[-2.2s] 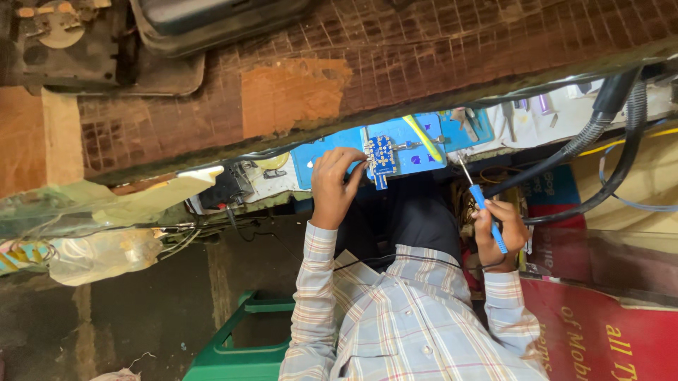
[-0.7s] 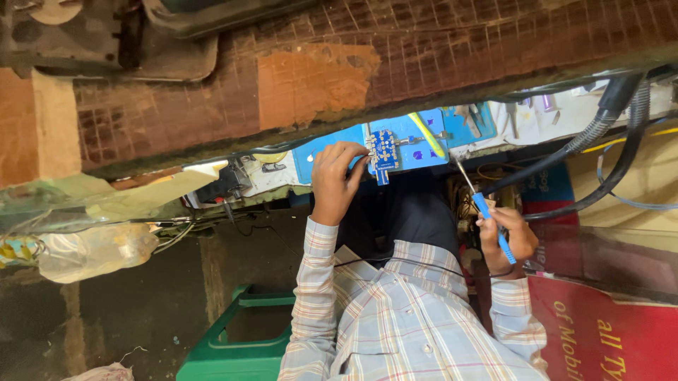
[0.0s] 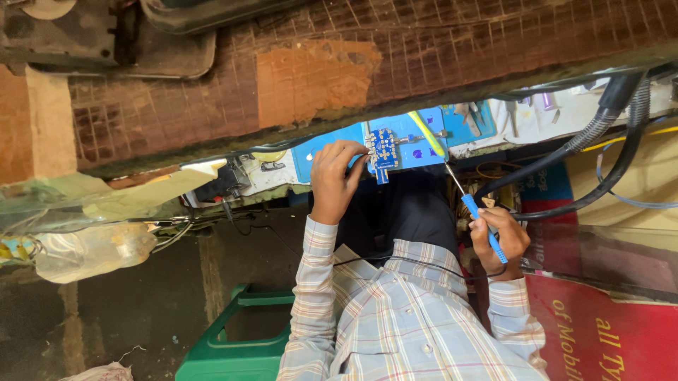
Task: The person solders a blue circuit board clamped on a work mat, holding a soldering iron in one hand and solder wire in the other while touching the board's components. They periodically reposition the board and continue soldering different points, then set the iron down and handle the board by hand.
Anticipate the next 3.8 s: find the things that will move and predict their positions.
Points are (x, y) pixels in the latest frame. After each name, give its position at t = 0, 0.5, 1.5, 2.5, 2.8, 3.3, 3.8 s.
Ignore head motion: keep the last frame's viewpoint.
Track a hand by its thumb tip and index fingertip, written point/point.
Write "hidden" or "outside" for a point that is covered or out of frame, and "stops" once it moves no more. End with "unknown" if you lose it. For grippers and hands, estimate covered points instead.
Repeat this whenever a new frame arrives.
blue-handled soldering iron: (475, 211) (484, 211) (481, 214) (489, 203) (500, 207) (498, 206) (488, 208)
right hand: (477, 218)/(481, 212) (490, 219)/(491, 212) (484, 216)/(486, 215) (491, 203)/(494, 205) (507, 209)/(508, 208) (504, 209)/(505, 208) (494, 210)/(495, 209)

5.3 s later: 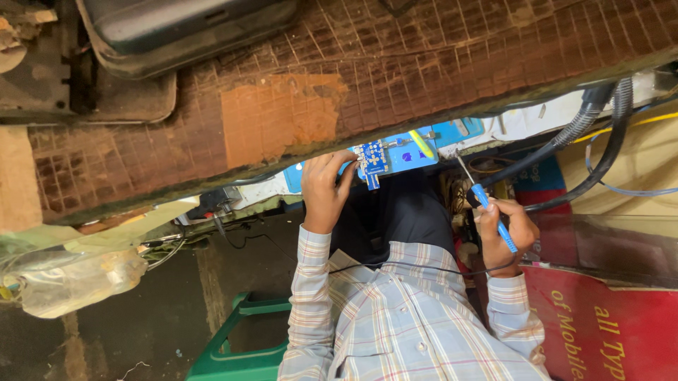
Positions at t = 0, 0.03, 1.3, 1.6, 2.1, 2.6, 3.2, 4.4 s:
blue-handled soldering iron: (485, 202) (485, 202) (477, 205) (475, 204) (473, 204) (467, 206) (494, 192) (509, 159)
right hand: (489, 204)/(492, 204) (488, 204)/(492, 204) (477, 206)/(482, 204) (475, 206)/(481, 204) (473, 208)/(479, 203) (467, 209)/(472, 206) (499, 192)/(497, 189) (525, 151)/(516, 159)

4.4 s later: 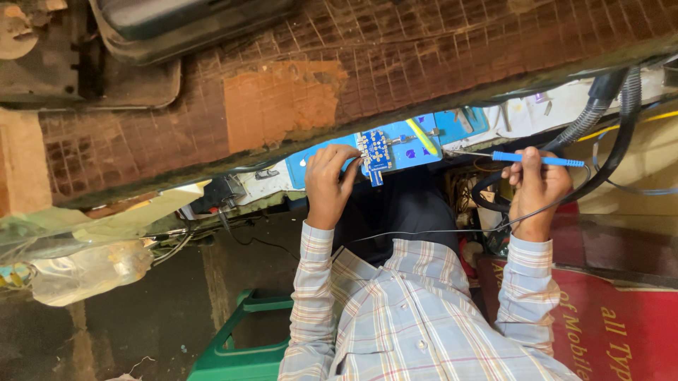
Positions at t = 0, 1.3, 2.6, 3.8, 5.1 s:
blue-handled soldering iron: (515, 158) (458, 175) (465, 168) (458, 169) (463, 178)
right hand: (531, 149)/(522, 158) (469, 169)/(461, 170) (476, 160)/(470, 163) (467, 162)/(461, 165) (470, 171)/(465, 172)

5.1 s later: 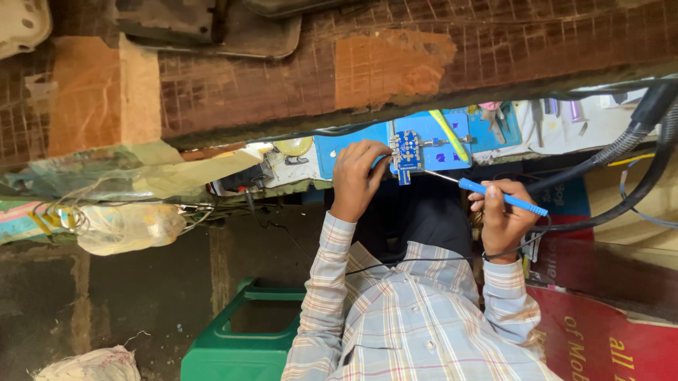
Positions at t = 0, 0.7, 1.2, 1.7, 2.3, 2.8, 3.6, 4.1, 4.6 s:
blue-handled soldering iron: (483, 190) (482, 189) (475, 187) (473, 186) (473, 189) (521, 187) (475, 157) (463, 145) (469, 160)
left hand: (390, 157)/(388, 153) (391, 157)/(388, 152) (391, 157)/(389, 152) (391, 157)/(389, 153) (390, 157)/(388, 152) (388, 159)/(388, 152) (387, 188)/(374, 122) (400, 194)/(373, 127) (405, 186)/(371, 131)
right hand: (492, 185)/(486, 185) (490, 183)/(485, 183) (485, 181)/(480, 181) (483, 181)/(478, 181) (481, 187)/(477, 185) (538, 194)/(526, 180) (454, 165)/(463, 157) (442, 145)/(451, 140) (460, 168)/(461, 152)

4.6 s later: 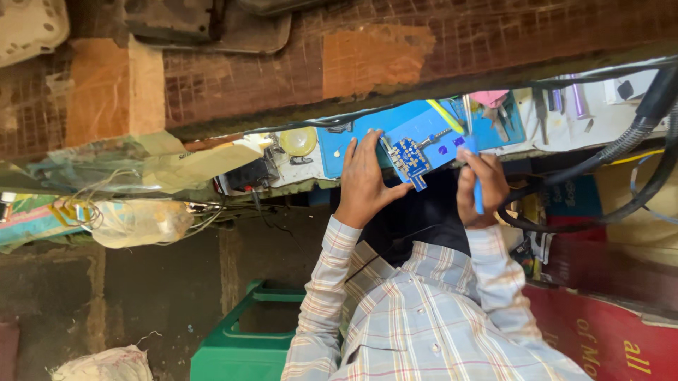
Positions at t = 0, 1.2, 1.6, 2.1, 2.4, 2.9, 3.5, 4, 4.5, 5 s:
blue-handled soldering iron: (474, 159) (462, 223) (460, 222) (466, 222) (458, 225) (462, 223) (459, 224) stops
right hand: (465, 167)/(466, 151) (464, 225)/(460, 212) (463, 225)/(459, 214) (467, 222)/(465, 210) (462, 227)/(461, 215) (463, 225)/(461, 212) (462, 226)/(460, 212) stops

